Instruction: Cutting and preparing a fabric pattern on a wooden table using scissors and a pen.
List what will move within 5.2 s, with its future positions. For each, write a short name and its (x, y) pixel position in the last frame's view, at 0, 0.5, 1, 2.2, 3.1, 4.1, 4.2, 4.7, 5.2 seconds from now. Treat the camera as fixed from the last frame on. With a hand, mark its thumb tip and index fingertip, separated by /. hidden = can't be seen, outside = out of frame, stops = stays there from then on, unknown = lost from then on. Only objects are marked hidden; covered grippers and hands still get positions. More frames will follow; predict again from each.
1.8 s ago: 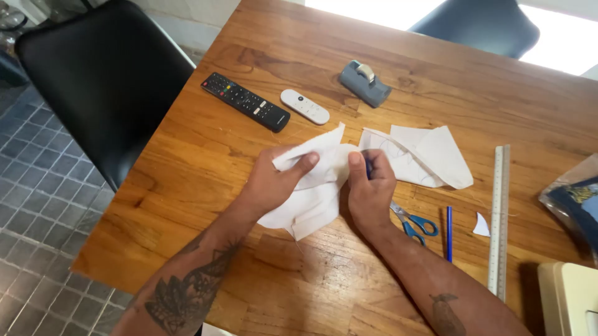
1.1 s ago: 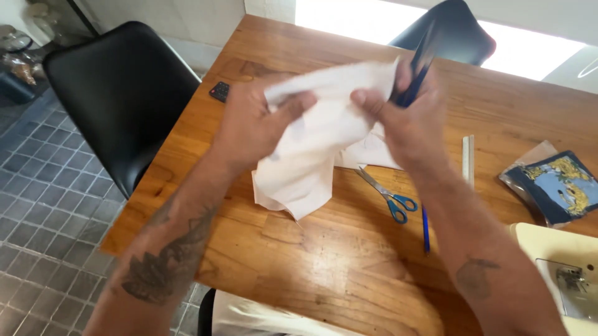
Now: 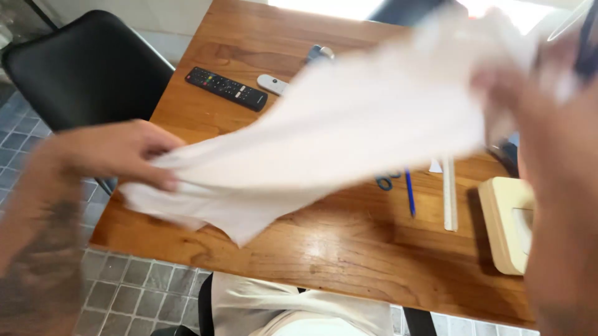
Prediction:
large plain white fabric piece: (332, 135) (288, 187) (293, 182) (269, 184) (253, 177) (265, 177) (259, 169) (232, 167) (269, 191)
dark blue thread snips: (587, 47) (416, 210) hidden (447, 189) (421, 148) stops
left hand: (176, 190)/(189, 178) (218, 137)/(232, 107) (234, 208)/(224, 174) (190, 186)/(175, 157) (231, 223)/(221, 181) (248, 196)/(246, 158) (240, 200)/(232, 162) (276, 259)/(239, 231) (324, 157)/(311, 117)
right hand: (483, 75)/(538, 33) (413, 215)/(412, 205) (434, 214)/(409, 225) (437, 186)/(427, 192) (338, 232)/(341, 187) (305, 192)/(319, 166) (299, 194)/(313, 156) (266, 118)/(248, 92) (397, 220)/(381, 195)

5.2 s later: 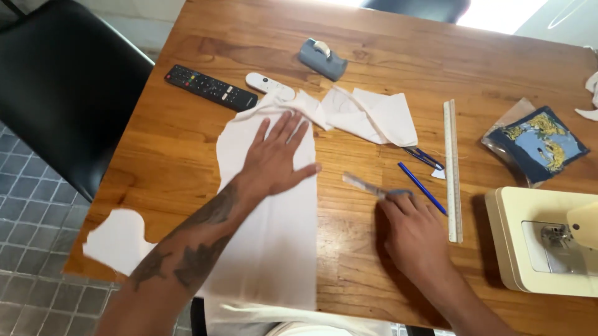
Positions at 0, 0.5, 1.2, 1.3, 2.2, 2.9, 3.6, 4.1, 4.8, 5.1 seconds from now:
large plain white fabric piece: (262, 219) (251, 196) (255, 214) (256, 217) (231, 234) stops
white fabric piece with pen-drawn curves: (369, 115) (369, 115) (369, 115) (369, 115) (361, 110) (381, 174) (297, 192) (220, 253) (262, 220) (279, 211)
blue-handled scissors: (381, 192) (388, 224) (371, 294) (365, 312) (422, 241) stops
left hand: (320, 165)/(306, 122) (302, 246)/(290, 204) (292, 317)/outside (297, 318)/outside (286, 274)/(267, 214) (366, 131)/(367, 122) (202, 111)/(206, 101) (173, 74)/(165, 90) (291, 122)/(270, 118) (305, 128)/(290, 118)
right hand: (398, 231)/(382, 205) (411, 254)/(399, 218) (385, 319)/(375, 283) (374, 335)/(365, 299) (372, 126)/(377, 112) (379, 131)/(380, 133) (365, 169)/(366, 156) (327, 240)/(322, 228) (286, 318)/(261, 294) (290, 292)/(285, 282)

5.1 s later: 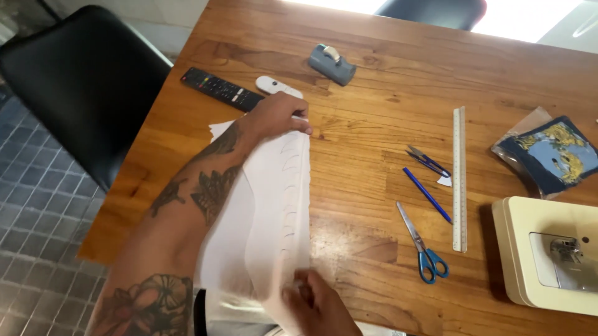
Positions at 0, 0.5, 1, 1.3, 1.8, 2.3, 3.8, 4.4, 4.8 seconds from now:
white fabric piece with pen-drawn curves: (278, 210) (271, 198) (277, 207) (277, 202) (278, 199) (280, 197) (281, 199) (279, 211) (276, 211)
left hand: (310, 131)/(297, 121) (298, 112)/(294, 111) (302, 115)/(303, 108) (301, 112)/(302, 96) (303, 110)/(304, 94) (292, 117)/(291, 109) (305, 148)/(302, 129) (292, 176)/(306, 120) (293, 177)/(307, 121)
right hand: (286, 291)/(283, 281) (272, 299)/(301, 322) (315, 129)/(314, 129) (306, 123)/(310, 113) (308, 118)/(310, 123) (310, 120)/(314, 123) (311, 116)/(315, 112) (309, 162)/(304, 160) (304, 161)/(307, 157)

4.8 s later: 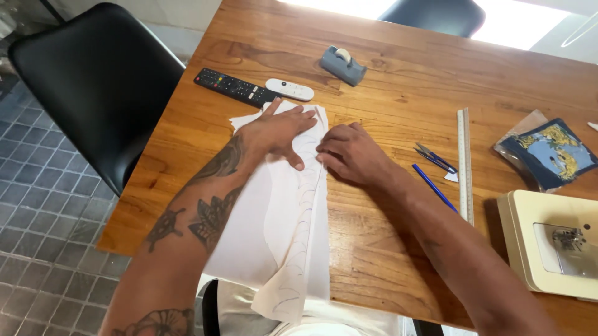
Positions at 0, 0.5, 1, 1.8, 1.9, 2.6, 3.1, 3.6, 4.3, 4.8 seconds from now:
large plain white fabric piece: (248, 224) (248, 224) (248, 224) (248, 224) (248, 224) (248, 224) (248, 224) (247, 229) (272, 191) (269, 179)
white fabric piece with pen-drawn curves: (292, 205) (292, 204) (292, 199) (291, 200) (293, 200) (292, 203) (294, 200) (296, 201) (315, 169) (315, 173)
left hand: (306, 173)/(318, 120) (304, 174)/(315, 121) (260, 267)/(240, 298) (260, 301)/(253, 308) (262, 297)/(258, 304) (322, 324)/(313, 319) (321, 316)/(323, 314) (325, 313)/(325, 307) (332, 268)/(322, 273) (311, 231)/(310, 227)
right hand: (318, 157)/(320, 154) (318, 166)/(320, 133) (320, 167)/(313, 141) (322, 191)/(315, 137) (323, 193)/(315, 136) (323, 195)/(318, 127) (324, 197)/(319, 133) (325, 195)/(317, 135) (343, 153)/(340, 102) (344, 156)/(341, 104)

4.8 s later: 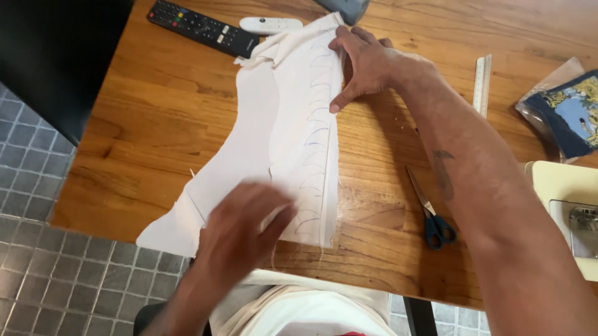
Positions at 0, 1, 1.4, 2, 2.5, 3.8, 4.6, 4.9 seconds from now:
left hand: (292, 209)/(292, 203) (268, 159)/(262, 155) (315, 132)/(326, 126) (332, 179)/(334, 125) (321, 218)/(338, 122) (313, 239)/(315, 188) (317, 294)/(331, 235) (311, 282)/(332, 236)
right hand: (335, 116)/(334, 49) (333, 118)/(336, 47) (328, 115)/(328, 47) (333, 105)/(333, 70) (321, 212)/(314, 196) (405, 127)/(405, 127) (411, 131)/(414, 124) (405, 129)/(403, 129)

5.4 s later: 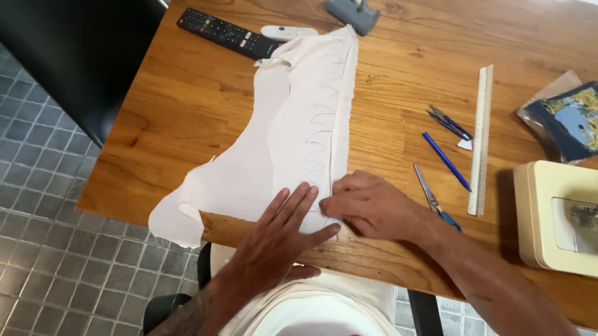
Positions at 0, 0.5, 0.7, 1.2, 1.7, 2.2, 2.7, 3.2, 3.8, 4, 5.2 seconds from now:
large plain white fabric piece: (245, 168) (246, 174) (249, 175) (248, 195) (248, 203) stops
white fabric piece with pen-drawn curves: (306, 131) (310, 138) (311, 141) (312, 151) (310, 158) (312, 160) (311, 155) (311, 157) stops
left hand: (315, 271)/(338, 227) (323, 281)/(327, 232) (320, 263)/(304, 244) (330, 288)/(312, 262) (319, 263)/(324, 283) (322, 267)/(299, 298) (333, 266)/(314, 297) (331, 275)/(325, 288) (330, 271)/(329, 288) (334, 274)/(335, 282) (334, 279)/(332, 277)
right hand: (343, 203)/(326, 214) (335, 223)/(326, 225) (337, 232)/(332, 229) (339, 270)/(329, 266) (336, 286)/(332, 278) (337, 270)/(339, 269) (340, 262)/(333, 252) (328, 250)/(322, 239) (327, 253)/(325, 250) (331, 249)/(322, 249) (337, 252)/(325, 228)

